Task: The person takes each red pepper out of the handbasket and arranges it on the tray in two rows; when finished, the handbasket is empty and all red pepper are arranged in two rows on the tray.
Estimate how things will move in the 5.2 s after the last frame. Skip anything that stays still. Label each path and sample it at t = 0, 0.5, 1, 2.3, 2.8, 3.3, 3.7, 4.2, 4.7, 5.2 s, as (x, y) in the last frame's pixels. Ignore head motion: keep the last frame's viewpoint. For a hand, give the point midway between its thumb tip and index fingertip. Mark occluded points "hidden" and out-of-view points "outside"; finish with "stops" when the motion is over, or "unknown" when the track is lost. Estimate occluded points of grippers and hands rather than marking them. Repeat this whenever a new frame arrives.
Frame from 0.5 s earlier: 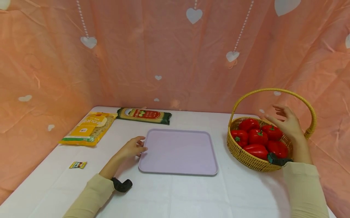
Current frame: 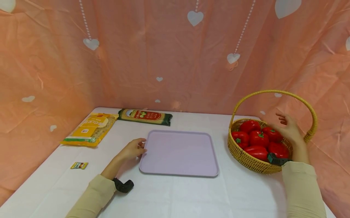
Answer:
red bell pepper: (272, 133) (272, 133) (272, 132) (232, 114) (199, 116) (179, 119) (171, 125) (162, 125) (159, 129) (158, 129)
right hand: (271, 117) (269, 127) (269, 129) (235, 109) (201, 112) (180, 114) (171, 120) (163, 122) (161, 125) (160, 125)

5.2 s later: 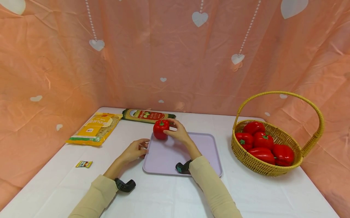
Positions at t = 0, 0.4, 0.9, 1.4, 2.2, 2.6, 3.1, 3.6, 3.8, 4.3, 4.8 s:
right hand: (164, 125) (163, 126) (163, 127) (167, 123) (202, 116) (231, 117) (248, 114) (250, 111) (249, 112) (246, 116) (247, 119)

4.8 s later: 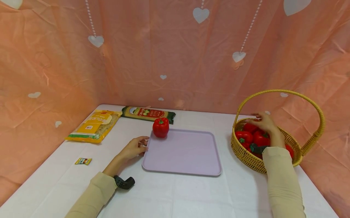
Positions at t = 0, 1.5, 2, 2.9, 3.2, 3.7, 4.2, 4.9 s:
red bell pepper: (252, 127) (254, 125) (263, 121) (237, 122) (219, 125) (200, 124) (190, 124) (185, 129)
right hand: (247, 118) (254, 122) (259, 118) (237, 121) (220, 124) (200, 124) (190, 123) (185, 129)

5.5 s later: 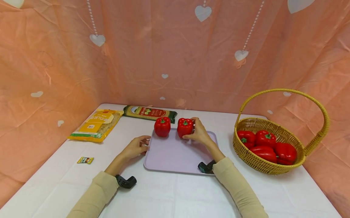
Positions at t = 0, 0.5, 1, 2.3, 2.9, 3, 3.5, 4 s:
right hand: (185, 128) (185, 127) (185, 125) (256, 114) (263, 120) (264, 120) (262, 128) (260, 134)

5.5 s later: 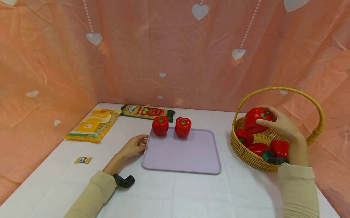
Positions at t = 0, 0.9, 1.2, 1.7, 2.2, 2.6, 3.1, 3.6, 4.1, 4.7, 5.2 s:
red bell pepper: (257, 120) (211, 127) (207, 129) (205, 129) stops
right hand: (255, 115) (209, 124) (204, 125) (201, 125) (201, 124) (201, 124) (203, 120) (216, 115) (240, 114) (250, 112) (247, 117)

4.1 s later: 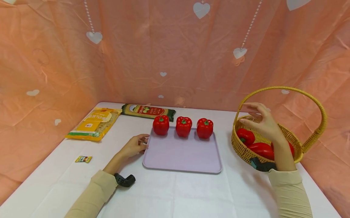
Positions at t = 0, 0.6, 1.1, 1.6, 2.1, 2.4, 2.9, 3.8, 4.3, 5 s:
red bell pepper: (246, 136) (246, 136) (246, 136) (246, 136) (246, 136) (246, 136) (246, 136) (247, 122) (213, 126) (178, 130)
right hand: (241, 113) (251, 111) (249, 116) (242, 127) (242, 134) (242, 135) (244, 135) (248, 121) (212, 125) (177, 129)

